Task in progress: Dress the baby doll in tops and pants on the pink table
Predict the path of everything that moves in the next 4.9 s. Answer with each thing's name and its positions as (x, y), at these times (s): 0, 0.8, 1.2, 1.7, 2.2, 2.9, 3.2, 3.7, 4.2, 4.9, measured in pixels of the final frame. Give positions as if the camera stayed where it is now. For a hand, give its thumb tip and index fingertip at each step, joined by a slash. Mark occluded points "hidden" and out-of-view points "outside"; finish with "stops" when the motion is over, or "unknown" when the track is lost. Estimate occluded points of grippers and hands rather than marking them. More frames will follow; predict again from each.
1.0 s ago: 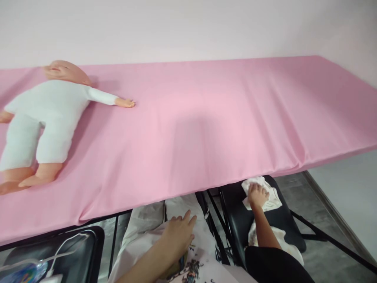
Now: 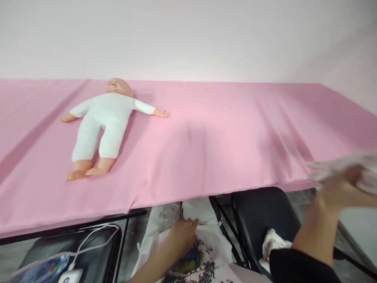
white printed baby top: (264, 185) (230, 134) (230, 135) (248, 81) (165, 170) (145, 144) (142, 149) (149, 154) (156, 149) (152, 97)
left hand: (194, 236)/(198, 224) (189, 241)/(195, 226) (189, 247)/(194, 231) (183, 201)/(195, 184) (182, 44)/(165, 90) (142, 63)/(122, 92) (130, 72)/(80, 96) (166, 62)/(171, 49) (153, 62)/(149, 79) (163, 40)/(178, 41)

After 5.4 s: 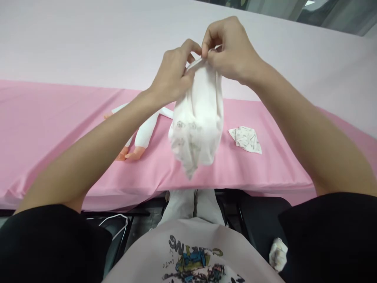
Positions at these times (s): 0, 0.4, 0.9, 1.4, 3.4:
white printed baby top: (198, 118) (190, 103) (196, 120) (187, 138) (193, 135)
left hand: (194, 72)/(207, 59) (155, 70)/(168, 74) (153, 98)/(162, 89) (167, 110)/(171, 112) (169, 115)/(169, 116)
right hand: (214, 63)/(209, 60) (245, 73)/(233, 63) (250, 93)/(239, 95) (222, 110)/(223, 110) (214, 116)/(216, 118)

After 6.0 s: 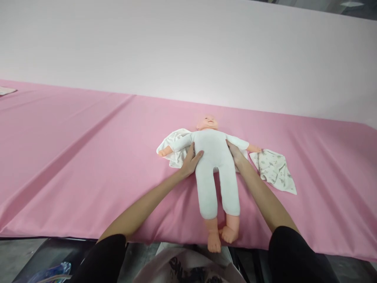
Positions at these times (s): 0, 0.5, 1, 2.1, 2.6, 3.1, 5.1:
white printed baby top: (177, 149) (179, 154) (181, 150) (178, 149) (183, 156) (183, 155) hidden
left hand: (203, 150)/(198, 142) (173, 131)/(178, 129) (163, 131)/(162, 127) (179, 129)/(182, 124) (194, 141)/(203, 139) (184, 135)/(186, 130) (239, 147)/(237, 139)
right hand: (224, 141)/(221, 145) (187, 148)/(177, 141) (192, 133)/(193, 125) (177, 133)/(179, 131) unknown

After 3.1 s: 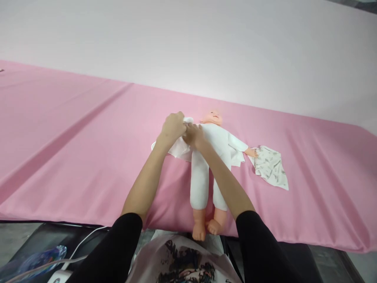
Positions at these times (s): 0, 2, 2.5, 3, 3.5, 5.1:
baby doll with white cloth body: (213, 147) (207, 156) (204, 153) (204, 153) (201, 153) (209, 153)
white printed baby top: (180, 147) hidden hidden (193, 143) (193, 150) (204, 145)
left hand: (181, 126)/(184, 121) (236, 142)/(234, 134) (235, 131)/(242, 121) (235, 131)/(246, 128) (225, 129)/(235, 126) (223, 122)/(221, 121)

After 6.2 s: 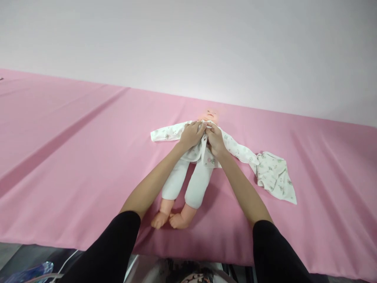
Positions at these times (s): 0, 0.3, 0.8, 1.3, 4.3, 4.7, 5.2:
baby doll with white cloth body: (197, 157) (198, 158) (203, 154) (204, 147) stops
white printed baby top: (201, 148) (206, 149) (205, 146) (192, 141) (147, 171) stops
white printed baby pants: (276, 175) (276, 175) (276, 175) (276, 175) hidden hidden (176, 187)
left hand: (204, 128)/(206, 127) (211, 136)/(205, 128) (210, 134)/(197, 123) (183, 125)/(190, 125) unknown
right hand: (204, 127)/(201, 124) (212, 130)/(205, 128) (210, 126)/(203, 123) (237, 121)/(238, 119) (289, 268)/(289, 245) (237, 179)/(247, 147) (188, 134)/(200, 141)

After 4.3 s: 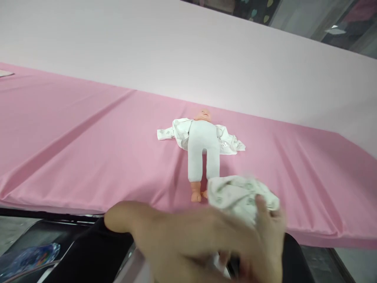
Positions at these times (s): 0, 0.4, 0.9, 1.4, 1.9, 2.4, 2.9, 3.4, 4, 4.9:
white printed baby pants: (242, 198) (225, 153) (196, 140) (213, 136) (219, 130) (209, 126) (216, 127) (221, 131) (209, 132) (224, 127)
left hand: (264, 266)/(271, 251) (237, 125)/(231, 131) (207, 101)/(211, 105) (216, 124)/(210, 125) (201, 139)/(198, 134) (212, 105)/(216, 99) (218, 116)/(226, 107) (213, 126)/(206, 128) (210, 109)/(211, 112) (225, 122)/(216, 130)
right hand: (257, 197)/(259, 190) (227, 141)/(232, 123) (198, 119)/(205, 125) (231, 114)/(230, 114) (256, 110)/(260, 109) (198, 124)/(205, 108) (218, 123)/(214, 111) (252, 120)/(243, 118) (211, 114)/(201, 120) (237, 133)/(245, 134)

